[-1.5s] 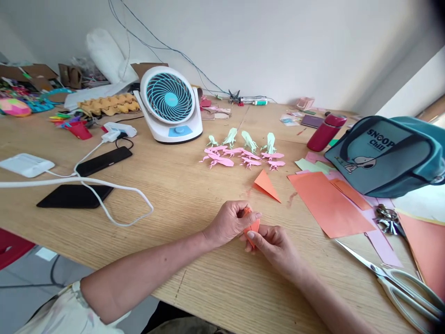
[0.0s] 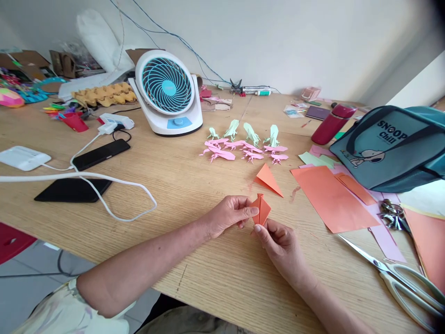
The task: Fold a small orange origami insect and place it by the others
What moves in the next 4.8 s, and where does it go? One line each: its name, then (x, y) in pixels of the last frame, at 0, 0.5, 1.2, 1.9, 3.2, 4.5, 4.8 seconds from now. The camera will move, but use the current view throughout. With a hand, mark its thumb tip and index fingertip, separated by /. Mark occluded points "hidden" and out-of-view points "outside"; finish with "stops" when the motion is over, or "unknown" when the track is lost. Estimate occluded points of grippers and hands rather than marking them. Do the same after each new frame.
small orange origami piece: (260, 212) (260, 215) (255, 220) (256, 222) (260, 243) (267, 233) (267, 236)
left hand: (262, 208)/(254, 217) (260, 211)/(249, 221) (256, 207)/(250, 228) (260, 210)/(258, 228) (260, 254)/(267, 239) (261, 250)/(270, 241) (260, 248)/(263, 245)
right hand: (254, 226)/(262, 244) (269, 223)/(268, 215) (266, 228)/(258, 217) (267, 233)/(258, 222) (272, 246)/(264, 243) (274, 234)/(268, 237) (274, 235)/(266, 235)

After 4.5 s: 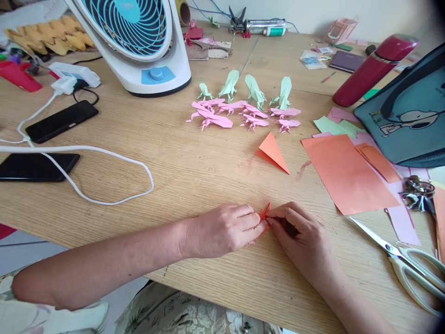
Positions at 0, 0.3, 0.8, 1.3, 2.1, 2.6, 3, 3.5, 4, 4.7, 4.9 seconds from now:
small orange origami piece: (265, 217) (265, 220) (266, 218) (265, 216) (267, 224) (261, 231) (262, 239) stops
left hand: (257, 237)/(268, 227) (256, 234)/(259, 230) (253, 234)/(258, 228) (253, 235)/(259, 228) (257, 245)/(272, 220) (257, 246)/(278, 223) (262, 242)/(284, 220) (258, 242)/(260, 242) (260, 230)/(266, 229) (248, 240)/(267, 235) (247, 242)/(265, 231)
right hand: (273, 219)/(266, 221) (274, 219)/(264, 218) (283, 234)/(266, 222) (278, 245)/(263, 227) (279, 249)/(264, 230) (280, 248)/(264, 230) (280, 252)/(263, 236) (279, 252)/(261, 237) (281, 254)/(261, 240) (283, 260)/(259, 244) (281, 260)/(259, 243)

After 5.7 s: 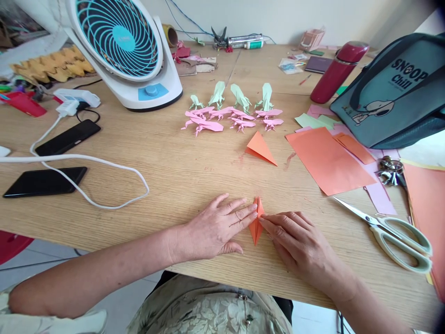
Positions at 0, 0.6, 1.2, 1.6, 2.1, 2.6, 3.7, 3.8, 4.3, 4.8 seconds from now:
small orange origami piece: (257, 221) (257, 220) (256, 220) (256, 222) (255, 222) (254, 225) (252, 218) (253, 218) (263, 218) (255, 198)
left hand: (243, 250)/(257, 214) (246, 265)/(260, 214) (246, 263)/(262, 212) (246, 264)/(261, 213) (246, 249)/(262, 210) (246, 245)/(265, 210) (249, 209)/(252, 206) (252, 210)/(250, 207) (263, 213)/(261, 210) (260, 202)/(250, 203)
right hand: (274, 236)/(256, 222) (270, 248)/(250, 230) (267, 243)/(254, 225) (267, 243)/(254, 223) (266, 243)/(255, 218) (264, 239)/(251, 219) (259, 238)/(252, 219) (256, 238)/(251, 218) (271, 219)/(270, 219) (256, 200)/(258, 206)

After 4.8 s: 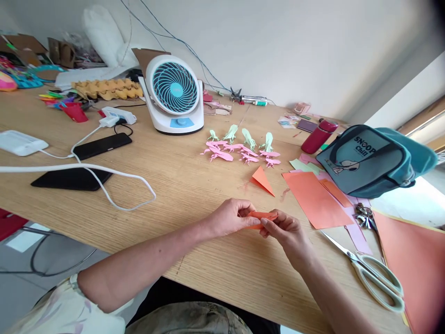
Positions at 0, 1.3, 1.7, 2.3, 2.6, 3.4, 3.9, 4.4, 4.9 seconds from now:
small orange origami piece: (260, 218) (252, 222) (252, 219) (254, 231) (263, 230) (254, 234) stops
left hand: (264, 222)/(255, 223) (257, 221)/(251, 224) (255, 218)/(243, 221) (262, 229)/(254, 227) (260, 242)/(268, 240) (252, 241)/(253, 244) (249, 245)/(253, 244) (251, 243)/(254, 241) (252, 241)/(254, 243)
right hand: (261, 219)/(261, 226) (261, 219)/(261, 233) (274, 219)/(278, 232) (263, 233)/(262, 232) (267, 232)/(265, 232) (264, 248)/(254, 248) (265, 249)/(254, 245) (260, 245)/(255, 246) (259, 247)/(253, 253)

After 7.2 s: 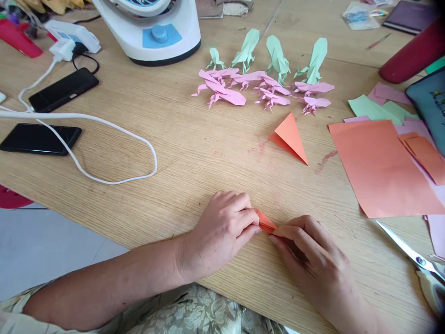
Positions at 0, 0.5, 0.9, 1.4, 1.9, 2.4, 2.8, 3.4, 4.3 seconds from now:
small orange origami piece: (264, 222) (264, 220) (264, 221) (266, 223) (266, 223) (264, 221) (265, 222) (258, 221) (254, 218)
left hand: (259, 224)/(254, 228) (255, 223)/(251, 227) (254, 221)/(252, 226) (256, 223)/(250, 227) (254, 222)/(250, 225) (254, 222)/(251, 226) (254, 222)/(250, 226) (258, 226)/(251, 224) (244, 223)/(246, 226)
right hand: (281, 239)/(274, 239) (275, 232)/(276, 241) (279, 232)/(281, 242) (287, 258)/(266, 236) (286, 257)/(268, 234) (291, 259)/(273, 235) (294, 261)/(277, 235) (270, 227)/(261, 232) (274, 245)/(252, 230)

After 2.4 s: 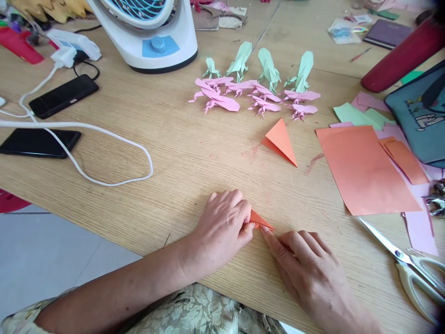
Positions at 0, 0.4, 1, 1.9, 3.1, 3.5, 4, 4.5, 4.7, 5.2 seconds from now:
small orange origami piece: (257, 220) (258, 220) (251, 219) (247, 216) (240, 215) (242, 213) (240, 215) (240, 215) (240, 216) (247, 217)
left hand: (248, 221)/(244, 224) (247, 221)/(244, 224) (251, 224)/(245, 223) (238, 221)/(239, 224) (228, 244)/(244, 224) (230, 239)/(245, 223) (224, 248)/(242, 223) (225, 244)/(236, 221) (223, 244)/(233, 215) (235, 260)/(249, 224)
right hand: (282, 255)/(266, 233) (285, 257)/(269, 233) (261, 224)/(253, 229) (266, 242)/(245, 227) (263, 240)/(240, 224) (263, 243)/(239, 224) (260, 244)/(240, 231) (260, 244)/(240, 229) (259, 244)/(239, 231) (265, 245)/(243, 229)

